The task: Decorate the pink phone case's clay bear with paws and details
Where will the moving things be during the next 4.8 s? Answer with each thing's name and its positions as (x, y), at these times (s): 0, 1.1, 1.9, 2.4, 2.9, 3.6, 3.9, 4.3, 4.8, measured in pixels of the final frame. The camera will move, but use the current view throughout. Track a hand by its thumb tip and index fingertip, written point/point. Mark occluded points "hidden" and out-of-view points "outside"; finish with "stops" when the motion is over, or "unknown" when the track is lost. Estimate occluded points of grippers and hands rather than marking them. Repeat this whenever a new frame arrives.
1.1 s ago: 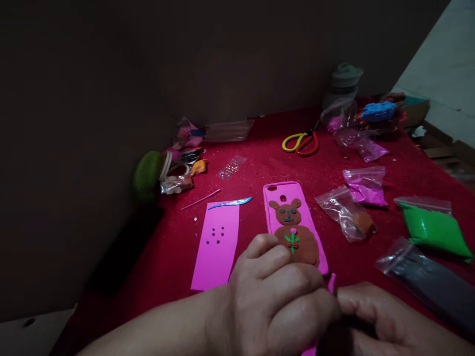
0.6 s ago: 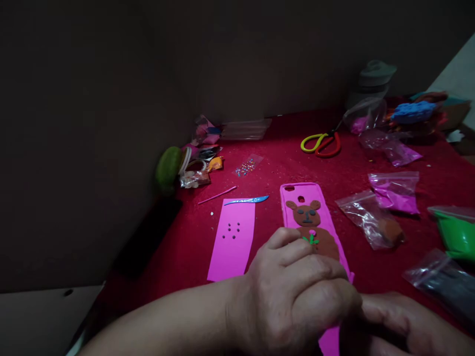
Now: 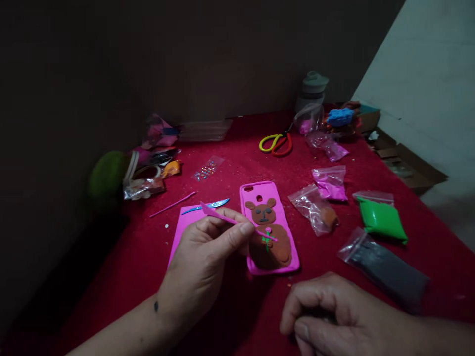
pink plastic sculpting tool: (235, 222) (260, 273) (260, 273) (260, 273) (260, 273) (255, 273) (255, 272) (256, 273) (251, 271)
left hand: (254, 226)/(251, 235) (279, 264)/(284, 264) (282, 264)/(286, 263) (280, 264)/(286, 265) (277, 267)/(285, 267) (268, 264)/(281, 263) (270, 267)/(281, 264) (273, 266)/(283, 263) (266, 266)/(279, 261)
right hand: (294, 336)/(287, 343) (300, 341)/(273, 343) (299, 338)/(274, 344) (300, 337)/(274, 345) (300, 339)/(276, 346) (300, 337)/(276, 346) (302, 340)/(275, 345) (302, 340)/(275, 347) (304, 337)/(279, 345)

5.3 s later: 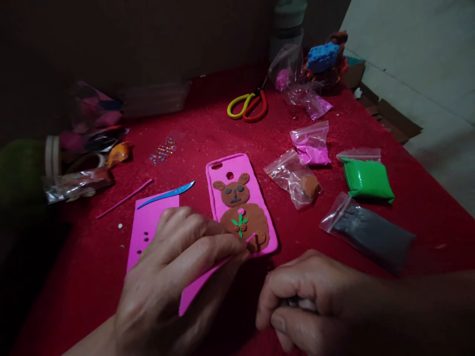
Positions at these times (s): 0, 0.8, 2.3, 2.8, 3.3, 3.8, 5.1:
pink plastic sculpting tool: (212, 272) (216, 271) (212, 276) (212, 278) (213, 273) (212, 273) (204, 279)

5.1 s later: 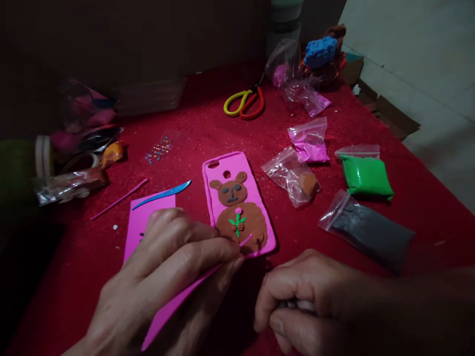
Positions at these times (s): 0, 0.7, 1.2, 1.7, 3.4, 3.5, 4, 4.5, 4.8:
pink plastic sculpting tool: (199, 282) (208, 278) (214, 275) (216, 277) (190, 287) (197, 285) (201, 262) stops
small dark gray clay piece: hidden hidden hidden hidden hidden hidden hidden (296, 324) outside
left hand: (223, 261)/(240, 260) (230, 260)/(246, 256) (234, 260)/(250, 251) (234, 262)/(250, 254) (174, 274)/(199, 246) (178, 277)/(207, 248) (184, 293)/(205, 266) (203, 334)/(217, 333) (201, 355)/(214, 355)
right hand: (284, 328)/(255, 339) (283, 327)/(255, 340) (283, 325)/(255, 337) (283, 326)/(259, 339) (276, 346)/(263, 354) (275, 347)/outside (268, 328)/(257, 342) (291, 288)/(268, 337) (288, 349)/outside

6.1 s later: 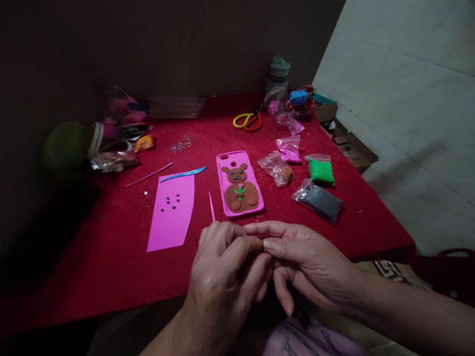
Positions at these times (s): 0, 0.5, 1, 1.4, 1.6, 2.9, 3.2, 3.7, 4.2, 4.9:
left hand: (262, 251)/(266, 251) (257, 253)/(262, 251) (256, 247)/(259, 249) (257, 250)/(261, 245) (256, 252)/(264, 248) (257, 254)/(265, 248) (253, 249)/(263, 253) (245, 247)/(256, 248) (248, 229)/(248, 228) (252, 235)/(248, 227)
right hand: (260, 242)/(243, 233) (264, 241)/(252, 243) (262, 237)/(260, 255) (262, 236)/(262, 253) (261, 236)/(264, 255) (262, 236)/(260, 257) (262, 238)/(258, 257) (264, 238)/(257, 254) (270, 233)/(260, 246) (272, 233)/(262, 245)

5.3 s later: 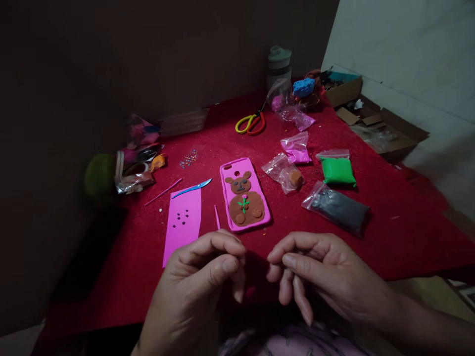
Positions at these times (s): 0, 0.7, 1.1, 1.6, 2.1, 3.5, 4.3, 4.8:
pink plastic sculpting tool: (218, 222) (218, 222) (218, 222) (218, 222) (218, 222) (218, 222) (212, 246) (206, 256)
left hand: (242, 255)/(244, 253) (239, 228)/(248, 228) (250, 217)/(256, 217) (256, 221)/(259, 225) (249, 224)/(256, 226) (234, 207)/(240, 210) (171, 214)/(171, 215) (165, 217)/(161, 212)
right hand: (276, 256)/(268, 266) (278, 257)/(271, 268) (279, 255)/(274, 269) (280, 256)/(273, 271) (278, 256)/(273, 271) (271, 264)/(268, 274) (233, 257)/(234, 260) (224, 287)/(222, 275)

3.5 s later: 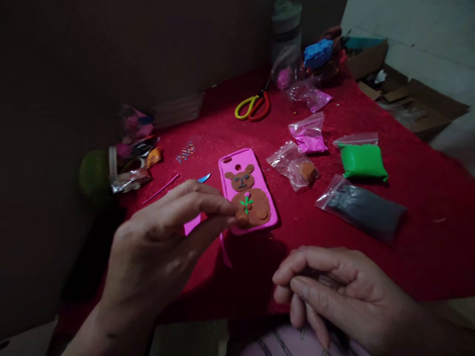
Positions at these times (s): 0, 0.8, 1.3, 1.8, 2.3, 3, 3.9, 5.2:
pink plastic sculpting tool: (223, 247) (201, 260) (190, 274) outside (260, 184) (248, 202) (243, 204) (209, 253)
left hand: (231, 215)/(238, 219) (157, 224)/(156, 225) (147, 228)/(143, 224) (150, 217)/(147, 209) (170, 211)/(157, 248) (195, 223)/(201, 223) (198, 221)/(203, 218) (199, 220)/(203, 215)
right hand: (279, 283)/(275, 291) (235, 264)/(237, 266) (226, 299)/(224, 282) (201, 348)/(206, 321) (255, 197)/(260, 192) (265, 207)/(256, 206) (262, 212)/(255, 213) (253, 262)/(272, 275)

